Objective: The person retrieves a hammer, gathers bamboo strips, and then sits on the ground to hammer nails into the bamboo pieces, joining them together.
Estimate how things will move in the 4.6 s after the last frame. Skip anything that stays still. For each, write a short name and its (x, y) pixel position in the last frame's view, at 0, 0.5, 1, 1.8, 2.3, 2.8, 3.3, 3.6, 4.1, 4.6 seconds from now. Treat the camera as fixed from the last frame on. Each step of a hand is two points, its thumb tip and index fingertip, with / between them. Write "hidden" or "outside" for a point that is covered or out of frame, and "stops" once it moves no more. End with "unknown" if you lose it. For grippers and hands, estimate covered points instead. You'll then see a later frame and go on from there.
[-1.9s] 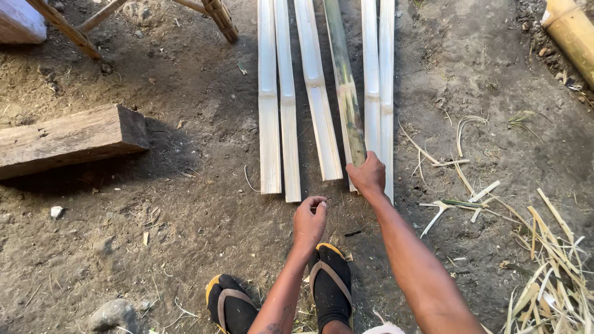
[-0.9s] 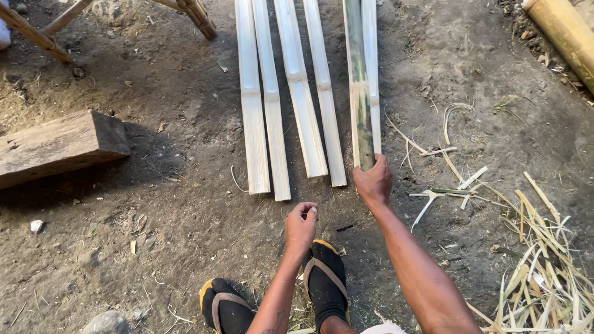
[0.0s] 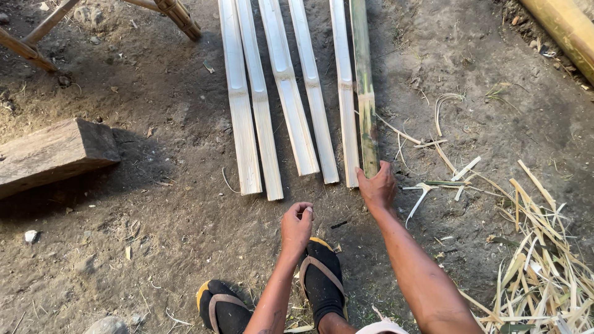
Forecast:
long dark green bamboo strip: (345, 89) (345, 89) (346, 90) (330, 84) (276, 86) (273, 87) (281, 86) (286, 85) (289, 78) (293, 88)
left hand: (309, 207)/(312, 205) (326, 199)/(327, 198) (338, 189)/(339, 187) (317, 194)/(320, 193) (301, 195)/(304, 194) (294, 197)/(298, 196) (292, 198)/(296, 197) (291, 199)/(295, 197) (289, 198)/(294, 197) (262, 186)/(247, 179)
right hand: (355, 166)/(379, 161) (360, 162)/(385, 151) (336, 161)/(350, 149) (328, 155)/(342, 152) (288, 157)/(300, 151) (288, 157)/(300, 153) (290, 150)/(309, 137) (295, 145)/(314, 131) (297, 136)/(313, 126) (287, 151)/(302, 129)

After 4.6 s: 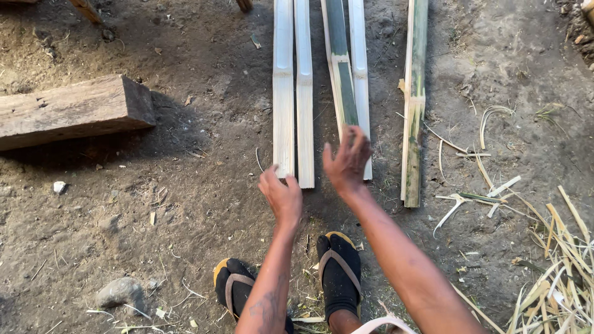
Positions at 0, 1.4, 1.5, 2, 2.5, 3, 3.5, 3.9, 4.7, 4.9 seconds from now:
long dark green bamboo strip: (343, 72) (343, 72) (343, 72) (343, 72) (343, 72) (343, 72) (343, 72) (344, 78) (323, 78) (322, 77)
long pale bamboo strip: (334, 76) (334, 76) (334, 76) (334, 76) (334, 76) (334, 76) (334, 76) (334, 81) (315, 81) (315, 80)
long wide green bamboo strip: (283, 79) (324, 78) (336, 77) (372, 61) (367, 69) (361, 72) (361, 72) (363, 72) (368, 75) (368, 73)
left hand: (292, 172)/(277, 163) (309, 172)/(292, 160) (310, 169)/(296, 156) (339, 173)/(332, 163) (333, 179)/(329, 173) (324, 173)/(312, 162) (325, 169)/(307, 157) (366, 159)/(348, 159) (336, 163)/(317, 161) (337, 163)/(318, 161)
right hand: (325, 140)/(345, 120) (330, 146)/(330, 160) (340, 146)/(337, 153) (376, 114)/(377, 130) (358, 128)/(376, 123) (361, 134)/(369, 125) (359, 133)/(369, 129) (360, 128)/(369, 129) (359, 138)/(382, 133) (356, 134)/(378, 130)

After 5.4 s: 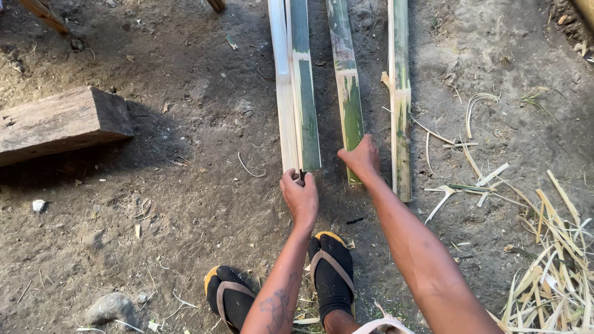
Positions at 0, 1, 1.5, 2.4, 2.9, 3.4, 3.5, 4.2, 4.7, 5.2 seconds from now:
long wide green bamboo strip: (346, 74) (307, 101) (207, 152) outside outside outside outside outside stops
long narrow pale bamboo strip: (329, 88) (294, 113) (217, 156) hidden hidden hidden hidden hidden hidden hidden
left hand: (308, 170)/(292, 167) (313, 164)/(327, 160) (196, 236)/(174, 219) outside outside outside outside outside outside outside
right hand: (337, 150)/(362, 136) (304, 249)/(314, 220) (250, 214)/(257, 188) (237, 262)/(186, 241) outside outside outside outside outside outside

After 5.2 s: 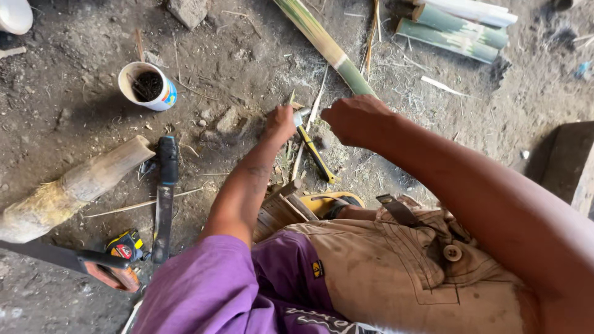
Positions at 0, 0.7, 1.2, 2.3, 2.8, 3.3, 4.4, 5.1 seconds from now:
yellow and black claw hammer: (311, 147) (318, 114) (379, 99) (525, 95) outside stops
white and blue can of nails: (148, 86) (148, 83) (278, 88) (286, 86) (286, 86) hidden hidden hidden
short split bamboo piece: (447, 42) (447, 42) (447, 42) (447, 42) (438, 83) (591, 112) (509, 150) (507, 168)
left hand: (294, 122)/(292, 111) (171, 92)/(167, 84) (278, 100)/(279, 106) (417, 51)/(431, 21) (403, 88)/(412, 77) (493, 81)/(534, 57) (476, 170)/(485, 160) (553, 178)/(577, 178)
right hand: (340, 126)/(334, 124) (330, 123)/(334, 118) (361, 111)/(363, 103) (454, 132)/(468, 124) (422, 117)/(420, 112) outside (503, 161)/(503, 151) (492, 174)/(497, 163)

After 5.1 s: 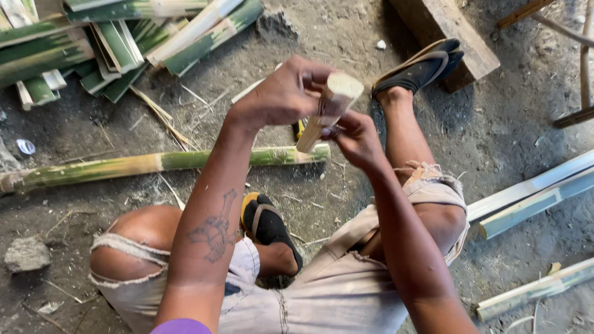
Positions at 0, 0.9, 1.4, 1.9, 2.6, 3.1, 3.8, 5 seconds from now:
long wide green bamboo strip: (139, 165) (139, 165) (139, 165) (139, 165) (139, 165) (139, 165) (139, 165) (110, 142)
short split bamboo piece: (327, 113) (299, 92) (308, 97) (318, 99) (305, 93) (315, 96) (365, 127) (342, 145)
left hand: (333, 110)/(352, 87) (285, 63)/(288, 63) (274, 91)/(275, 84) (280, 100)/(284, 96) (274, 79)/(275, 77) (302, 82)/(308, 70) (368, 144)/(377, 126) (246, 152)/(260, 119)
right hand: (321, 131)/(318, 116) (340, 152)/(328, 144) (373, 117)/(379, 102) (389, 108)/(397, 92) (383, 101)/(373, 118) (390, 106)/(377, 110) (365, 114)/(377, 97) (341, 154)/(346, 123)

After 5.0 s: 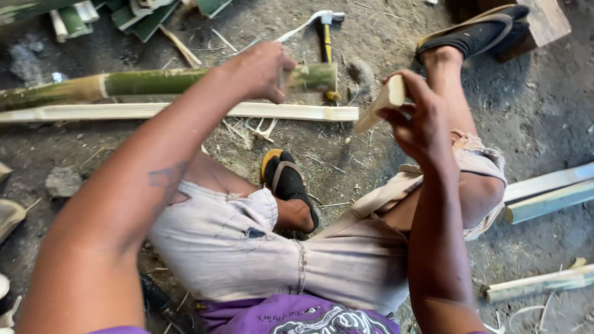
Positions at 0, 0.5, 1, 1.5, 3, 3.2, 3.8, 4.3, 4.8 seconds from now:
long wide green bamboo strip: (139, 83) (112, 64) (108, 54) (122, 62) (92, 62) (89, 70) (145, 50) (106, 56) (68, 60)
yellow and black claw hammer: (328, 51) (328, 51) (328, 51) (328, 51) outside outside outside outside outside
short split bamboo piece: (379, 105) (312, 67) (310, 77) (318, 85) (309, 83) (309, 78) (314, 66) (311, 70) (308, 74)
left hand: (275, 103)/(293, 70) (259, 77)/(267, 44) (301, 88)/(304, 37) (314, 83)/(311, 53) (321, 67)/(316, 45) (239, 37)/(230, 16) (205, 147)/(208, 146) (221, 121)/(223, 127) (214, 113)/(207, 115)
right hand: (378, 112)/(390, 76) (315, 71)/(314, 31) (304, 74)/(298, 45) (314, 84)/(311, 47) (313, 32)/(320, 36) (324, 27)/(338, 40) (330, 2)/(340, 15) (326, 11)/(332, 25) (315, 18)/(323, 26)

